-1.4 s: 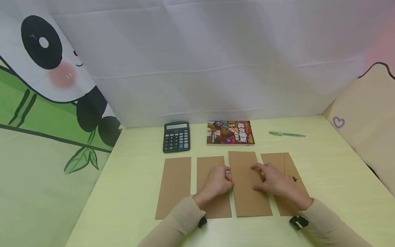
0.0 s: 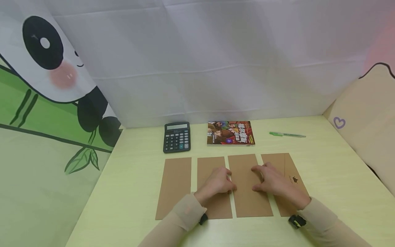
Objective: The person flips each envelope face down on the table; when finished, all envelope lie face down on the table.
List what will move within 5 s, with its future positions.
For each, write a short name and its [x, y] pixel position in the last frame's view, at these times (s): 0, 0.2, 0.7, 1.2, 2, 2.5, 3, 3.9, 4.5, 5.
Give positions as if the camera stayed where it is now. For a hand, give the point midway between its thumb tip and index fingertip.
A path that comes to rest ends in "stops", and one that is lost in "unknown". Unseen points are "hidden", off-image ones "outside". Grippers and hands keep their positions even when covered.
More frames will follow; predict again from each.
left hand: [228, 180] [229, 179] [236, 178] [249, 177] [266, 181] [263, 189] [258, 185] [260, 183] [267, 182] [272, 177]
right hand: [246, 178] [246, 178] [255, 174] [272, 172] [281, 172] [287, 176] [289, 177] [291, 175] [296, 168] [292, 166]

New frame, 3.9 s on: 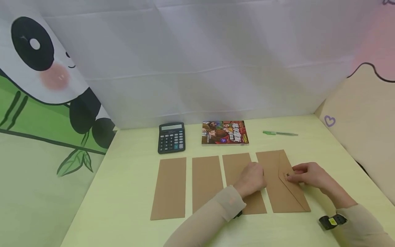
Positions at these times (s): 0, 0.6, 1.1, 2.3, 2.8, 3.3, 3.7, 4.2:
brown paper envelope: [281, 180] [283, 178] [283, 176] [279, 174] [279, 172] [278, 171] [277, 170] [279, 172]
left hand: [254, 181] [261, 180] [266, 175] [267, 168] [271, 164] [271, 162] [271, 163] [266, 159]
right hand: [284, 173] [289, 166] [285, 164] [275, 172] [273, 169] [271, 168] [273, 167] [275, 169]

